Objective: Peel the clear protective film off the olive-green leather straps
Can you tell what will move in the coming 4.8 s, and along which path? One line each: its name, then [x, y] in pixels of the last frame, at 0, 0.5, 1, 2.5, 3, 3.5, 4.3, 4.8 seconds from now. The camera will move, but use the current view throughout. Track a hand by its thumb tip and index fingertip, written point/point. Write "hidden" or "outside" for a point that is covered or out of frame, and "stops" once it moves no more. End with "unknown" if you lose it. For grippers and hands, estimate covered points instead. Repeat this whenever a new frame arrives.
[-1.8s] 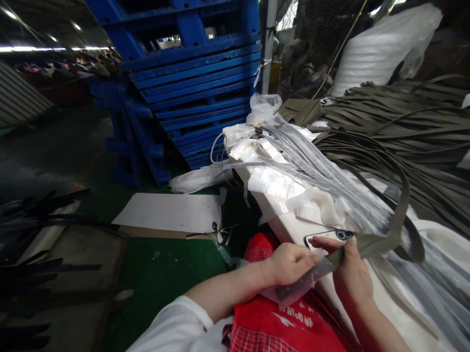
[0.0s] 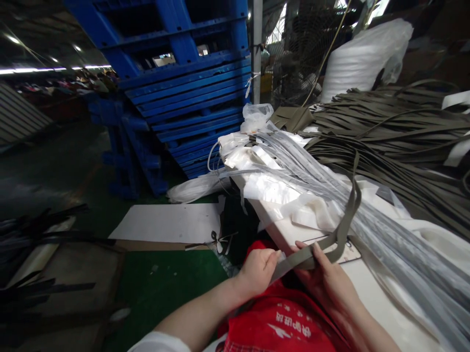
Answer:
olive-green leather strap pair: [312, 254] [323, 263] [332, 268] [313, 261] [313, 259] [343, 270] [337, 254] [365, 271]
clear plastic film sleeve: [278, 268] [277, 286] [274, 281] [280, 270] [292, 268] [302, 280] [298, 265] [296, 273]
left hand: [278, 250]/[272, 271] [280, 267]/[266, 286] [277, 268]/[265, 283] [277, 261]/[275, 270] [289, 258]/[286, 270] [307, 272]/[295, 285] [300, 251]/[295, 273] [299, 261]/[290, 277]
right hand: [310, 244]/[300, 242] [334, 237]/[329, 231] [375, 244]/[349, 230] [349, 220]/[337, 227] [337, 234]/[327, 230] [388, 232]/[378, 231] [381, 214]/[369, 212] outside

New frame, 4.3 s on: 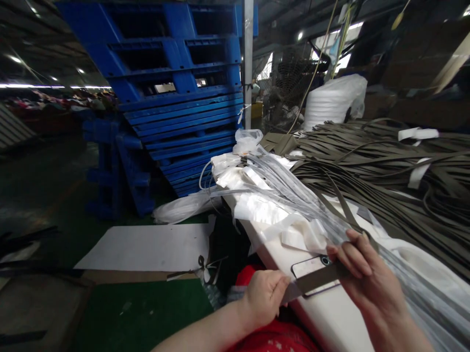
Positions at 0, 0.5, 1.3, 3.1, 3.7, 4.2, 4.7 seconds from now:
olive-green leather strap pair: [323, 277] [348, 293] [377, 289] hidden hidden [441, 274] outside
clear plastic film sleeve: [288, 291] [286, 301] [277, 283] hidden hidden [370, 301] [412, 323]
left hand: [288, 276]/[285, 301] [288, 286]/[280, 306] [366, 274]/[354, 299] unknown
right hand: [355, 235]/[346, 234] [446, 261]/[442, 258] [393, 256]/[365, 247] unknown

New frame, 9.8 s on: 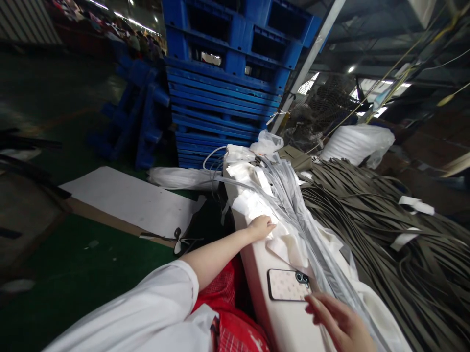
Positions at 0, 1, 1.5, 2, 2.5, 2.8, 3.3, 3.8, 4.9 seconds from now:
clear plastic film sleeve: [283, 244] [228, 244] [239, 276] [271, 279] [283, 299] [288, 291] [303, 305] [295, 316] [292, 293]
left hand: [275, 227]/[270, 230] [153, 242]/[145, 246] [249, 249]/[244, 272] [294, 280]/[287, 295] [301, 298]/[288, 313] [298, 292]/[283, 305] [316, 310]/[297, 320] [309, 311]/[296, 329] [293, 296]/[290, 311]
right hand: [300, 290]/[293, 294] [302, 235]/[304, 231] [230, 267]/[218, 275] [294, 292]/[289, 277] [304, 300]/[301, 317] [333, 350]/[327, 341] outside [318, 324]/[306, 322] [304, 283]/[307, 296]

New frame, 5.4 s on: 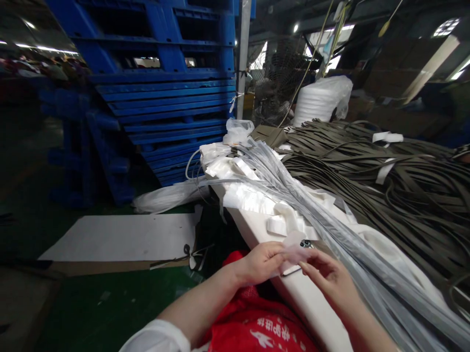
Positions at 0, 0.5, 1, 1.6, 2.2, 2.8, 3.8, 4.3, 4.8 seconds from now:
clear plastic film sleeve: [294, 252] [290, 260] [288, 267] [283, 257] [293, 252] [288, 261] [316, 260] [337, 280] [363, 346]
left hand: [292, 256]/[296, 268] [290, 255]/[299, 268] [290, 263]/[297, 276] [279, 266]/[280, 250] [289, 265]/[288, 250] [289, 258]/[288, 262] [329, 271]/[318, 266] [326, 276]/[339, 272] outside
right hand: [302, 263]/[299, 259] [300, 257]/[298, 259] [301, 254]/[299, 264] [291, 261]/[291, 262] [298, 263]/[295, 262] [293, 266]/[291, 258] [320, 267]/[316, 259] [340, 290]/[333, 276] [391, 350]/[372, 323]

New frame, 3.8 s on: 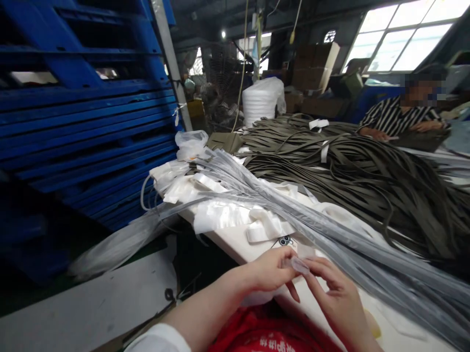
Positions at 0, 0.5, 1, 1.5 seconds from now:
clear plastic film sleeve: [299, 265] [320, 274] [357, 335] [335, 321]
left hand: [312, 275]/[302, 269] [311, 274]/[320, 263] [382, 342]/[373, 343] [348, 334]/[342, 344]
right hand: [304, 271]/[298, 265] [326, 287]/[316, 274] [376, 326]/[356, 305] [337, 307]/[338, 318]

